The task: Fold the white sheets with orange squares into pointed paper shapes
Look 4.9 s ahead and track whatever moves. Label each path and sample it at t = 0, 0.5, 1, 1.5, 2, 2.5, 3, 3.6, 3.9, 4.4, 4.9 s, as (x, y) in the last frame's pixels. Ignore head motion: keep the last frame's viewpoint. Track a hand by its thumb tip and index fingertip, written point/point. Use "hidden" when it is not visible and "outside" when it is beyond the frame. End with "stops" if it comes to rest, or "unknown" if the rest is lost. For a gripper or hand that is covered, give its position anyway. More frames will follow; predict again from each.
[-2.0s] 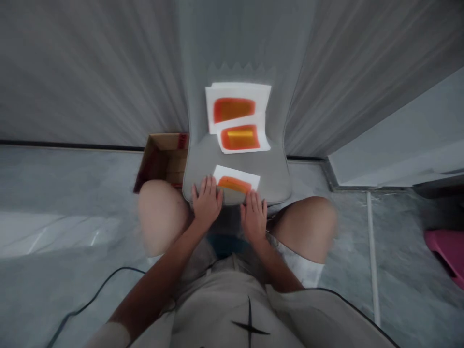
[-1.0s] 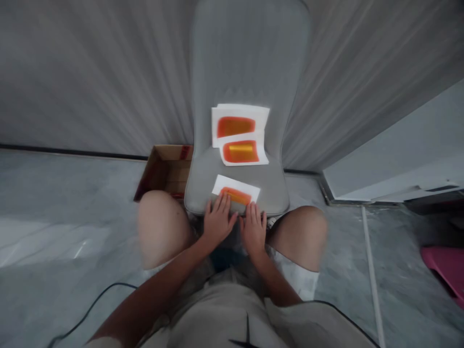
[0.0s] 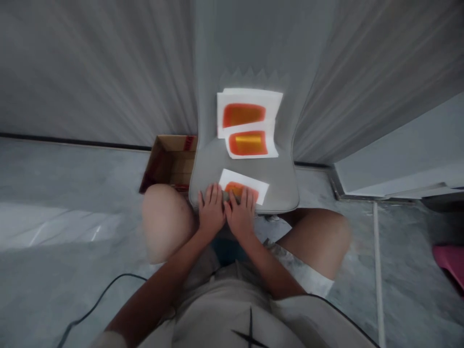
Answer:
folded white paper sheet with orange square: (242, 190) (243, 190) (242, 189) (242, 186) (248, 178) (248, 178) (248, 180) (235, 182) (235, 182) (238, 186) (243, 187)
left hand: (224, 203)/(221, 185) (228, 202)/(222, 185) (229, 201)/(220, 184) (243, 210)/(244, 196) (246, 188)/(245, 177) (248, 189)/(241, 182) (235, 178)/(238, 175) (227, 184)/(228, 173) (228, 182)/(231, 174) (236, 198)/(238, 184) (241, 193)/(244, 181)
right hand: (227, 202)/(230, 190) (252, 212)/(253, 199) (261, 214)/(263, 202) (259, 184)/(261, 176) (262, 184)/(260, 178) (268, 178)/(256, 184) (259, 173)/(245, 181) (232, 189)/(230, 186) (235, 191)/(232, 186) (240, 203)/(236, 194) (261, 191)/(261, 189)

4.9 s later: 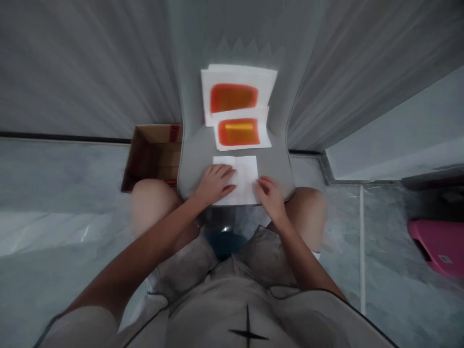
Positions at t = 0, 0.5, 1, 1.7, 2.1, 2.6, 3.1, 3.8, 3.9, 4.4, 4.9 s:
folded white paper sheet with orange square: (236, 180) (247, 174) (241, 171) (242, 171) (240, 172) (239, 173) (241, 175) stops
left hand: (235, 187)/(237, 173) (246, 180)/(246, 166) (245, 174)/(246, 163) (243, 171)/(243, 154) (243, 172)/(247, 160) (247, 174)/(248, 161) (250, 181)/(249, 164) (250, 176)/(255, 165) (249, 174)/(252, 162) (253, 177)/(258, 165) (255, 174)/(262, 158)
right hand: (256, 184)/(255, 181) (269, 167)/(267, 166) (254, 167)/(259, 154) (249, 175)/(251, 159) (248, 175)/(244, 166) (251, 179)/(246, 173) (249, 192)/(253, 177) (241, 198)/(250, 178) (242, 196)/(251, 177) (243, 196)/(251, 178) (248, 192)/(251, 178)

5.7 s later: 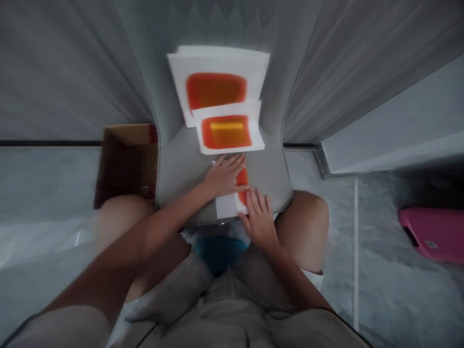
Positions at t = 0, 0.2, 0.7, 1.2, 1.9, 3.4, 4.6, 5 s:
left hand: (248, 185)/(247, 160) (249, 191)/(247, 159) (239, 194)/(244, 181) (234, 208)/(238, 194) (235, 194)/(240, 182) (238, 195)/(236, 173) (236, 193)/(233, 173) (244, 203)/(235, 172)
right hand: (240, 212)/(246, 191) (242, 222)/(249, 201) (247, 221)/(249, 205) (242, 179)/(244, 174) (237, 167)/(239, 165) (239, 173)/(236, 163) (246, 208)/(246, 190) (253, 218)/(251, 201)

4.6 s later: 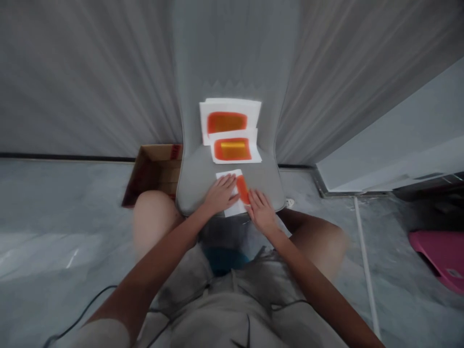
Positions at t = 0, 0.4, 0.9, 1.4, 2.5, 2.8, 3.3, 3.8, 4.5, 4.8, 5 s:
left hand: (239, 194)/(237, 178) (245, 201)/(238, 177) (244, 202)/(235, 177) (245, 203)/(236, 177) (237, 190)/(239, 182) (235, 183)/(236, 181) (234, 177)/(233, 177) (232, 175)/(232, 169) stops
right hand: (247, 206)/(247, 192) (252, 213)/(251, 200) (245, 197)/(248, 186) (240, 186)/(243, 177) (243, 173)/(244, 174) (243, 174)/(243, 173) (240, 174)/(237, 173) (237, 175)/(233, 172) (239, 175)/(235, 174) stops

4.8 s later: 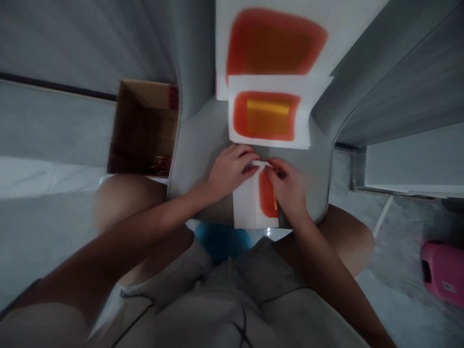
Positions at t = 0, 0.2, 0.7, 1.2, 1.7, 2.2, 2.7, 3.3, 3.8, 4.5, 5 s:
left hand: (257, 164)/(258, 159) (257, 164)/(257, 158) (255, 165)/(259, 161) (251, 166)/(258, 161) (246, 171)/(258, 165) (248, 172)/(258, 164) (247, 174)/(257, 164) (256, 192)/(257, 164) stops
right hand: (268, 166)/(264, 160) (269, 166)/(264, 161) (268, 173)/(254, 166) (262, 178)/(252, 170) (259, 181)/(251, 172) (257, 182)/(251, 174) (257, 182)/(251, 175) (260, 184)/(253, 177) (271, 187)/(264, 180) (271, 179)/(267, 177) (268, 182)/(263, 170)

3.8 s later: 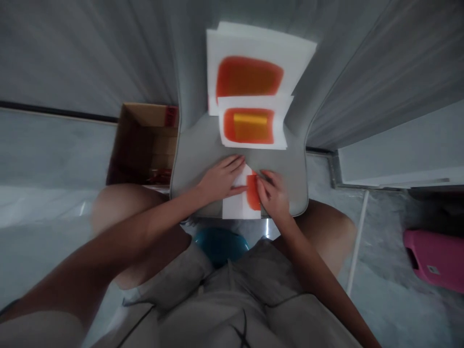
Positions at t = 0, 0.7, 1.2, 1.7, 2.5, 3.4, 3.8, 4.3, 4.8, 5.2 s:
folded white paper sheet with orange square: (242, 192) (242, 192) (242, 192) (242, 192) (242, 192) (242, 191) (242, 192) (240, 193) (240, 198) (238, 209)
left hand: (247, 186)/(246, 163) (248, 187)/(246, 162) (248, 187)/(246, 162) (248, 187)/(246, 161) (247, 185)/(248, 162) (245, 177)/(240, 153) (247, 182)/(252, 166) (244, 167)/(246, 162) (244, 171)/(244, 160) (241, 181)/(239, 179)
right hand: (260, 181)/(253, 177) (259, 175)/(255, 175) (257, 177)/(251, 168) (254, 177)/(247, 170) (258, 181)/(251, 173) (258, 183)/(252, 176) (255, 167)/(253, 171) (246, 170)/(249, 170) (247, 178)/(253, 181) (243, 188)/(250, 190)

